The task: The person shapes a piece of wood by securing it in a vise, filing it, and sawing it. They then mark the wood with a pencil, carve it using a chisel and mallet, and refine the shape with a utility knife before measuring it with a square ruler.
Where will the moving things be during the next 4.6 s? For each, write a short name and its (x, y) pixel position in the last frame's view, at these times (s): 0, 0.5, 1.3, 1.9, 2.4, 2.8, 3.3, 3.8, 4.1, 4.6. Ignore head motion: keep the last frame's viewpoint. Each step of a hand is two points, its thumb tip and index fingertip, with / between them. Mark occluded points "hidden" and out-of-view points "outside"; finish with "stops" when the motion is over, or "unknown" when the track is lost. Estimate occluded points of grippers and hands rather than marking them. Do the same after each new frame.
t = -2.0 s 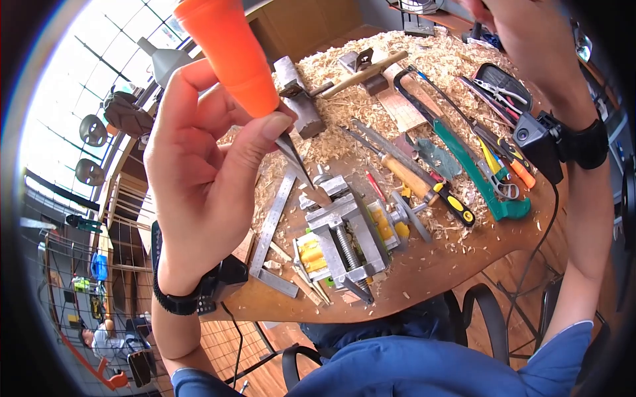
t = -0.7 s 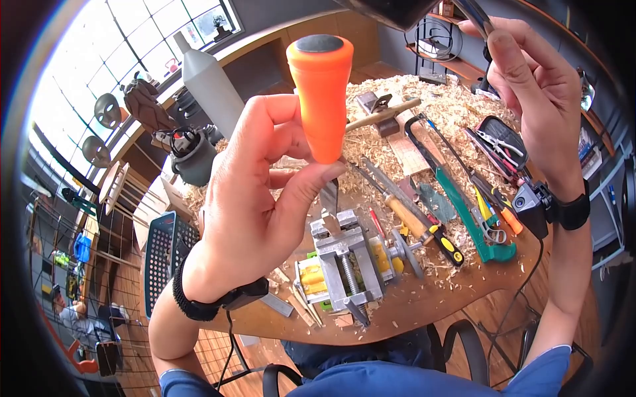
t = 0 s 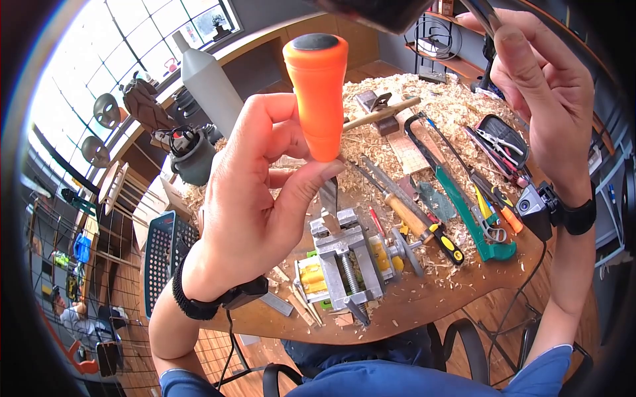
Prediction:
orange-handled chisel: (322, 134) (312, 132) (314, 133) (331, 118) (341, 118) (340, 120) (335, 122) (334, 124) stops
black rubber mallet: (390, 12) (352, 11) (279, 20) (298, 15) (322, 15) (320, 15) (317, 14) (311, 14) (316, 19) (310, 18)
left hand: (327, 165)/(309, 110) (322, 166)/(303, 107) (324, 162)/(311, 108) (336, 144)/(328, 94) (346, 144)/(339, 96) (345, 146)/(336, 99) (340, 145)/(333, 99) (340, 148)/(334, 100) stops
right hand: (510, 40)/(472, 22) (512, 11)/(475, 2) (468, 2)/(446, 12) (457, 1)/(443, 22) outside/(454, 16) (465, 7)/(453, 22) (456, 6)/(442, 20) (449, 2)/(434, 13) outside/(432, 12) (448, 9)/(434, 15)

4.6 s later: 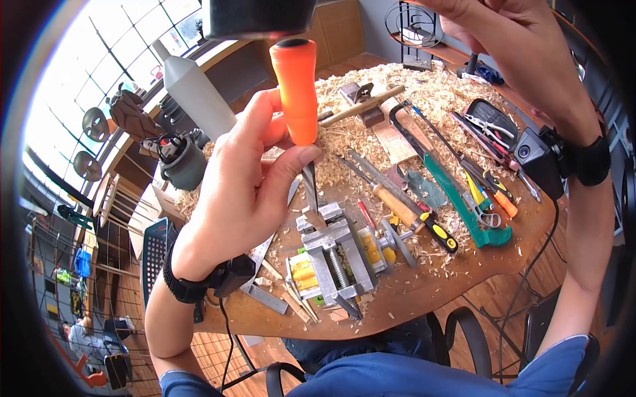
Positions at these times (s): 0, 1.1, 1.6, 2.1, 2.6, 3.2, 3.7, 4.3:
orange-handled chisel: (302, 123) (285, 99) (359, 140) (359, 138) (353, 136) (359, 137) (344, 133) (318, 127)
black rubber mallet: (260, 17) hidden outside outside outside outside outside outside
left hand: (309, 146)/(300, 100) (298, 131)/(295, 58) (317, 175)/(348, 108) (311, 181)/(350, 101) (317, 177)/(339, 107) (319, 179)/(347, 110) (314, 175)/(327, 110) (291, 177)/(296, 116)
right hand: outside outside outside outside outside (503, 4)/outside (516, 21)/(472, 4) outside

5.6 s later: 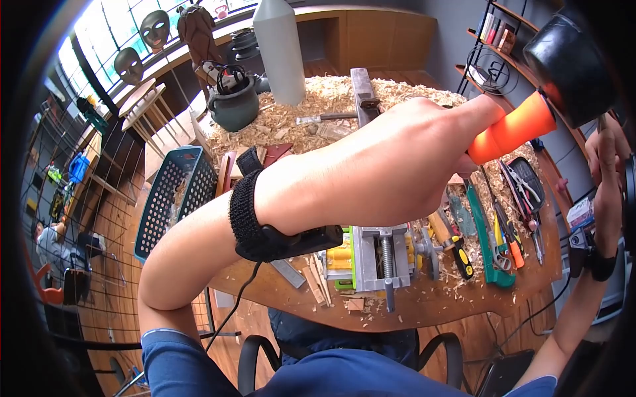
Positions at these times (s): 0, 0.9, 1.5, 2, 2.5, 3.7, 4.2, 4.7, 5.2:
orange-handled chisel: (497, 140) (495, 139) (492, 139) (487, 139) (482, 137) (456, 144) (443, 137) (442, 135) (448, 144)
black rubber mallet: (570, 71) (577, 69) (571, 62) (561, 58) (562, 57) (533, 71) (514, 67) (509, 77) (503, 72)
left hand: (440, 166)/(481, 130) (434, 165)/(475, 133) (432, 167)/(471, 135) (426, 170)/(464, 132) (422, 171)/(461, 130) (437, 162)/(470, 104) (428, 155)/(450, 97) (430, 159)/(450, 103) (429, 165)/(454, 113)
right hand: (601, 127)/(580, 98) (599, 127)/(578, 104) (598, 123)/(578, 100) (597, 116)/(577, 109) (598, 119)/(577, 99) (592, 143)/(580, 129) (590, 128)/(576, 116) (581, 150)/(574, 119) (586, 139)/(575, 103)

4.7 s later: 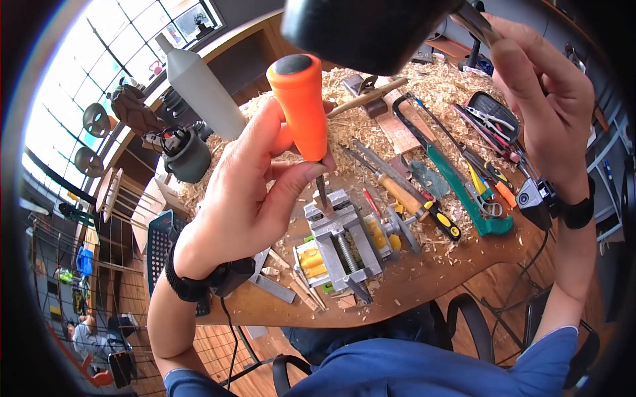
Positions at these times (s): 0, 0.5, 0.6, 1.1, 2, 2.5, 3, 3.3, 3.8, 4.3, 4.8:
orange-handled chisel: (310, 135) (322, 139) (319, 142) (261, 131) (326, 180) (340, 190) (464, 286) (462, 296) (178, 157) (199, 166) (171, 146)
black rubber mallet: (363, 28) (334, 33) (348, 34) (398, 162) (405, 190) (405, 189) (407, 191) (406, 191) (405, 191) (405, 190) (425, 130)
left hand: (308, 165)/(307, 98) (311, 169)/(315, 105) (309, 169)/(315, 105) (296, 160)/(277, 91) (323, 200)/(327, 180) (337, 199)/(340, 181) (413, 281)/(454, 245) (428, 290)/(448, 259) (186, 153)/(203, 107) (149, 131)/(198, 124) (138, 164)/(221, 133)
right hand: (502, 59)/(478, 26) (492, 40)/(460, 4) (490, 50)/(460, 15) (437, 176)/(442, 173) (440, 199)/(448, 197) (440, 199)/(450, 196) (442, 200)/(449, 198) (441, 200)/(447, 196) (438, 199)/(447, 197) (439, 197)/(444, 195) (466, 156)/(468, 156)

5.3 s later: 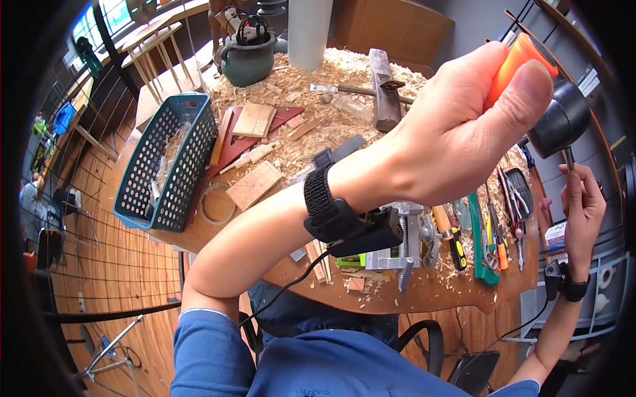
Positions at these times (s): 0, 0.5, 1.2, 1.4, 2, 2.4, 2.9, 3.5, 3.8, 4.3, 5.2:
orange-handled chisel: (505, 75) (510, 79) (512, 83) (509, 84) (509, 88) (503, 86) (501, 83) (501, 85) (501, 86) (502, 89) (504, 93)
black rubber mallet: (560, 121) (569, 123) (575, 127) (575, 127) (572, 125) (565, 125) (566, 125) (567, 128) (568, 128) (571, 128) (583, 122)
left hand: (564, 77)/(532, 109) (553, 87)/(515, 112) (552, 95)/(509, 117) (553, 96)/(509, 119) (551, 100)/(513, 120) (554, 98)/(527, 113) (548, 93)/(524, 113) (550, 98)/(521, 116) (553, 94)/(523, 121) (553, 98)/(517, 124) (547, 100)/(512, 125)

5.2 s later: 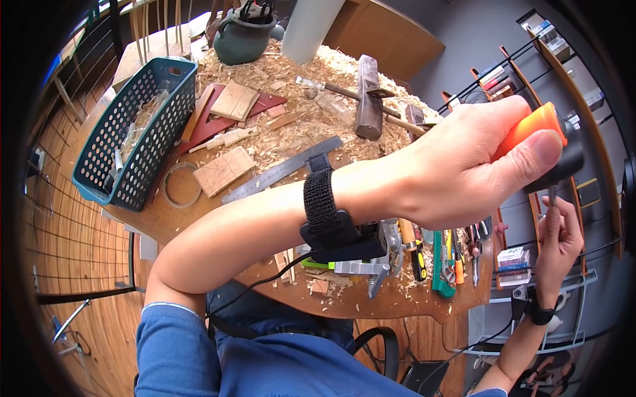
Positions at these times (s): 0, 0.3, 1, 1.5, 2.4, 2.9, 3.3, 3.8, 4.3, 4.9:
orange-handled chisel: (520, 132) (529, 130) (536, 136) (536, 132) (534, 129) (535, 132) (530, 124) (516, 142) (514, 152) (513, 147)
black rubber mallet: (563, 164) (600, 136) (592, 127) (599, 125) (596, 130) (591, 137) (598, 127) (592, 129) (596, 128) (588, 121)
left hand: (559, 149)/(515, 158) (557, 146)/(512, 160) (551, 163)/(504, 166) (547, 160)/(503, 162) (546, 155)/(502, 161) (547, 156)/(506, 164) (541, 151)/(503, 157) (501, 183)/(499, 160) (489, 190)/(492, 162) (492, 188)/(492, 159)
right hand: (553, 207)/(546, 198) (608, 207)/(600, 178) (620, 175)/(604, 172) (613, 196)/(601, 183) (611, 197)/(597, 204) (609, 203)/(597, 203) (611, 206)/(597, 211) (613, 203)/(598, 195) (616, 210)/(602, 199) (615, 200)/(603, 174)

